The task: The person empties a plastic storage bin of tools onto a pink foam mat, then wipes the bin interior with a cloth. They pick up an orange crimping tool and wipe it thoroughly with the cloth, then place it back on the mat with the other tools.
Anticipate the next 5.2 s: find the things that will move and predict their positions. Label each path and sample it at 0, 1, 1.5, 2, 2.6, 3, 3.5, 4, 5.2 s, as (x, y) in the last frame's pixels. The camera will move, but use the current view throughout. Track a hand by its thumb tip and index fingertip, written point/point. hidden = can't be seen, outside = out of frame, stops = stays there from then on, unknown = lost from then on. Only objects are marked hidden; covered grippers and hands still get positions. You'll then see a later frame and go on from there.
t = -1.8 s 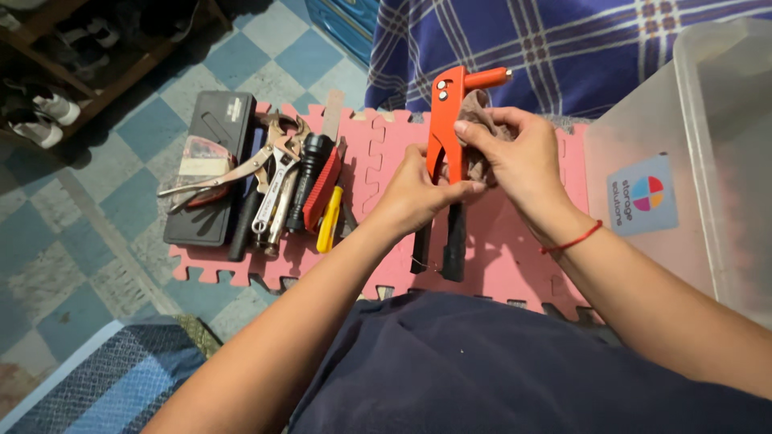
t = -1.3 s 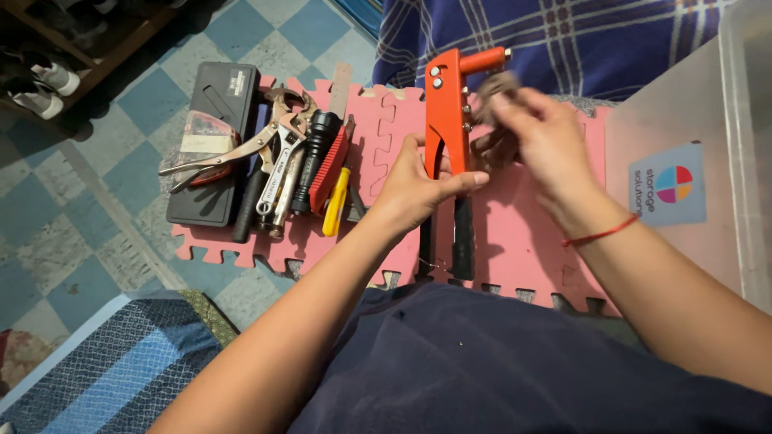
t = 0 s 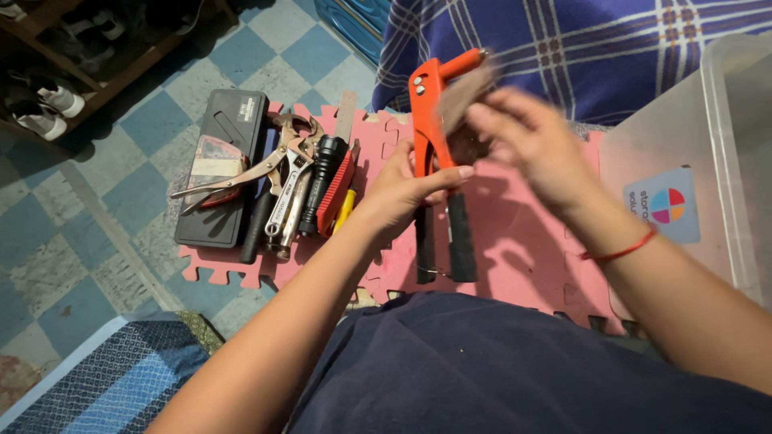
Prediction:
orange crimping tool with black grips: (434, 151) (402, 98) (397, 112) (420, 116) (406, 110) (423, 104) (379, 87) (373, 80) (412, 83)
brownish-grey cloth: (466, 111) (440, 164) (444, 133) (456, 142) (476, 155) (467, 159) (454, 158) (460, 164) (427, 141)
left hand: (465, 173)/(436, 144) (378, 80)/(396, 88) (380, 103)/(401, 105) (410, 119)/(412, 120) (392, 83)/(389, 93) (402, 67)/(417, 60) (384, 49)/(392, 82) (368, 45)/(389, 75) (372, 94)/(413, 78)
right hand: (479, 115)/(471, 112) (451, 175)/(451, 161) (479, 142)/(466, 127) (444, 161)/(458, 130) (443, 199)/(464, 150) (453, 162)/(433, 148) (426, 190)/(429, 172) (456, 203)/(439, 133) (442, 171)/(429, 150)

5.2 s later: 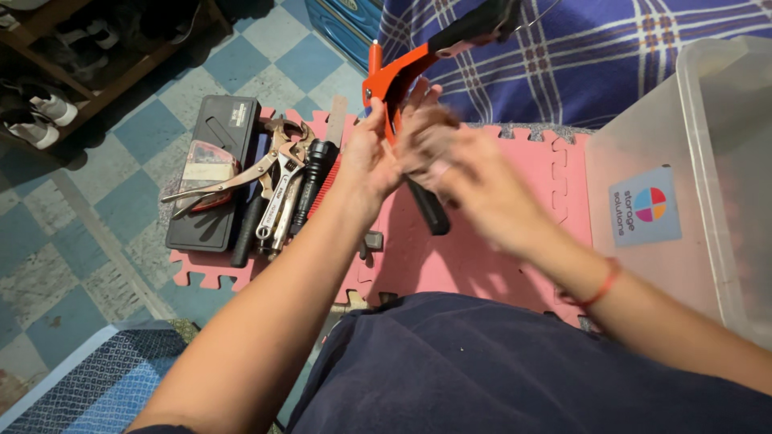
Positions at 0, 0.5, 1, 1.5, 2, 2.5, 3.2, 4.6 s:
orange crimping tool with black grips: (410, 87) (394, 93) (441, 126) (433, 115) (434, 119) (415, 119) (416, 121) (366, 87)
brownish-grey cloth: (425, 142) (430, 191) (469, 196) (549, 173) (510, 87) (484, 88) (486, 110) (523, 131)
left hand: (371, 97)/(411, 82) (353, 84)/(392, 69) (393, 91)/(414, 92) (393, 95)/(395, 95) (419, 113)/(414, 111) (393, 112)/(392, 110) (400, 98)/(400, 106) (320, 52)/(359, 51)
right hand: (440, 172)/(427, 152) (447, 206)/(434, 184) (474, 148)/(471, 183) (532, 103)/(522, 148) (512, 84)/(508, 58) (488, 125)/(465, 89) (492, 120)/(489, 96) (550, 92)/(514, 101)

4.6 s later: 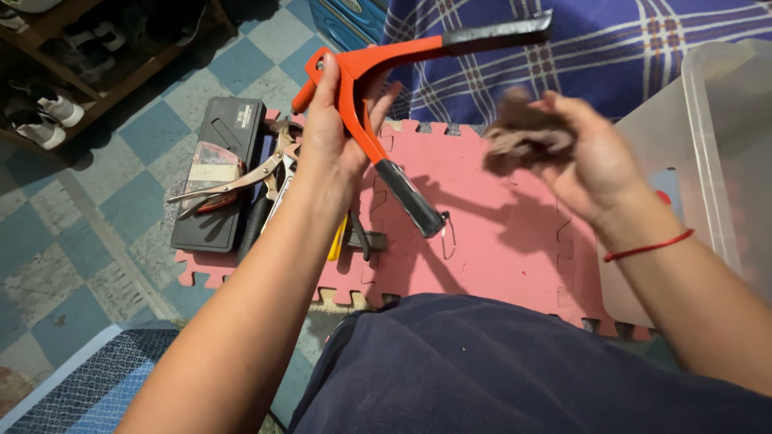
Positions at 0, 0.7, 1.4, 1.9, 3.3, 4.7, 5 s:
orange crimping tool with black grips: (368, 90) (364, 84) (374, 78) (377, 72) (422, 99) (453, 126) (465, 130)
brownish-grey cloth: (525, 135) (453, 204) (410, 219) (440, 211) (485, 188) (517, 121) (526, 114)
left hand: (323, 56)/(361, 55) (314, 54)/(352, 45) (323, 42)/(360, 30) (332, 37)/(369, 27) (430, 71)/(393, 55) (471, 114)/(456, 62) (485, 124)/(471, 66)
right hand: (551, 97)/(515, 105) (453, 180)/(434, 189) (415, 168)/(415, 204) (434, 199)/(422, 204) (518, 144)/(473, 164) (524, 58)/(509, 53) (522, 59)/(516, 47)

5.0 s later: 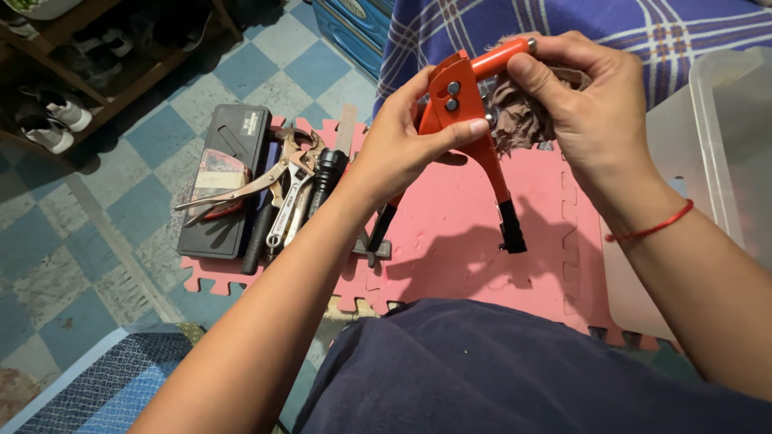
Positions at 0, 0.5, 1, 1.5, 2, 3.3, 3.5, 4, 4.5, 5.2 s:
orange crimping tool with black grips: (461, 133) (428, 133) (421, 134) (427, 135) (451, 131) (379, 101) (363, 104) (371, 108) (414, 126) (433, 127)
brownish-grey cloth: (521, 116) (507, 145) (472, 250) (485, 215) (490, 200) (501, 170) (514, 168) (507, 144) (447, 159) (509, 147)
left hand: (480, 126)/(466, 69) (392, 75)/(417, 77) (365, 65)/(387, 67) (373, 85)/(401, 70) (441, 121)/(428, 97) (353, 72)/(366, 74) (337, 71)/(349, 79) (352, 73)/(374, 74) (375, 81)/(413, 93) (417, 121)/(418, 98)
right hand: (516, 62)/(510, 50) (510, 121)/(490, 111) (490, 208)/(504, 237) (487, 183)/(481, 213) (482, 175)/(471, 195) (502, 152)/(488, 169) (494, 163)/(483, 168) (528, 132)/(493, 138) (450, 208)/(450, 168) (510, 156)/(493, 145)

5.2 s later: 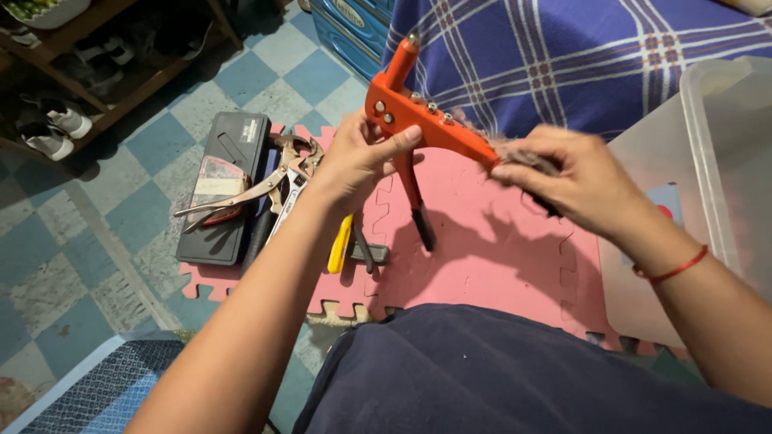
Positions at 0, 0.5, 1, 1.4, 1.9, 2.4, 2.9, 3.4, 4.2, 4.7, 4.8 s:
orange crimping tool with black grips: (432, 135) (446, 152) (436, 145) (447, 154) (454, 143) (450, 144) (448, 147) (422, 146) (406, 139) (424, 140) (436, 141)
brownish-grey cloth: (507, 154) (484, 121) (483, 128) (450, 119) (510, 120) (501, 129) (500, 149) (490, 202) (527, 183) (440, 176) (435, 171)
left hand: (416, 129)/(418, 106) (457, 151)/(451, 124) (429, 133)/(422, 123) (452, 148)/(440, 127) (445, 133)/(440, 121) (438, 124)/(445, 125) (438, 123)/(440, 123) (405, 109)/(414, 117) (378, 108)/(417, 90) (407, 137)/(428, 133) (413, 164)/(432, 152)
right hand: (508, 164)/(491, 153) (457, 134)/(469, 102) (494, 115)/(483, 99) (441, 125)/(438, 106) (493, 116)/(495, 106) (472, 139)/(471, 125) (463, 151)/(473, 136) (474, 195)/(489, 217) (530, 142)/(495, 174) (437, 187)/(432, 162) (435, 178)/(434, 158)

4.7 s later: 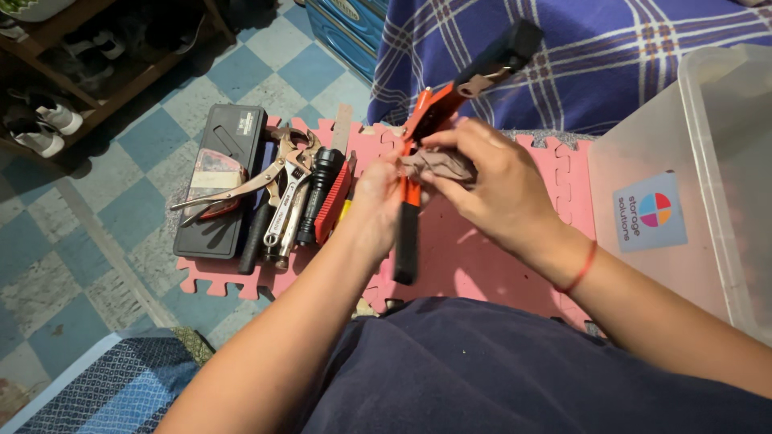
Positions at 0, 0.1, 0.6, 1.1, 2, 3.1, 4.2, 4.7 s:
orange crimping tool with black grips: (422, 130) (434, 131) (418, 123) (418, 125) (406, 123) (418, 128) (419, 129) (434, 141)
brownish-grey cloth: (439, 165) (434, 160) (406, 189) (411, 188) (430, 168) (425, 164) (422, 162) (473, 186)
left hand: (405, 127)/(427, 123) (411, 155)/(430, 143) (387, 129)/(421, 131) (388, 125)/(425, 116) (386, 112)/(426, 88) (390, 120)/(423, 130) (382, 118)/(417, 107) (363, 100)/(407, 102)
right hand: (436, 176)/(431, 151) (434, 167)/(433, 148) (417, 198)/(390, 150) (412, 194)/(389, 157) (423, 159)/(432, 157) (415, 161)/(415, 151) (415, 160)/(415, 151) (446, 207)/(446, 185)

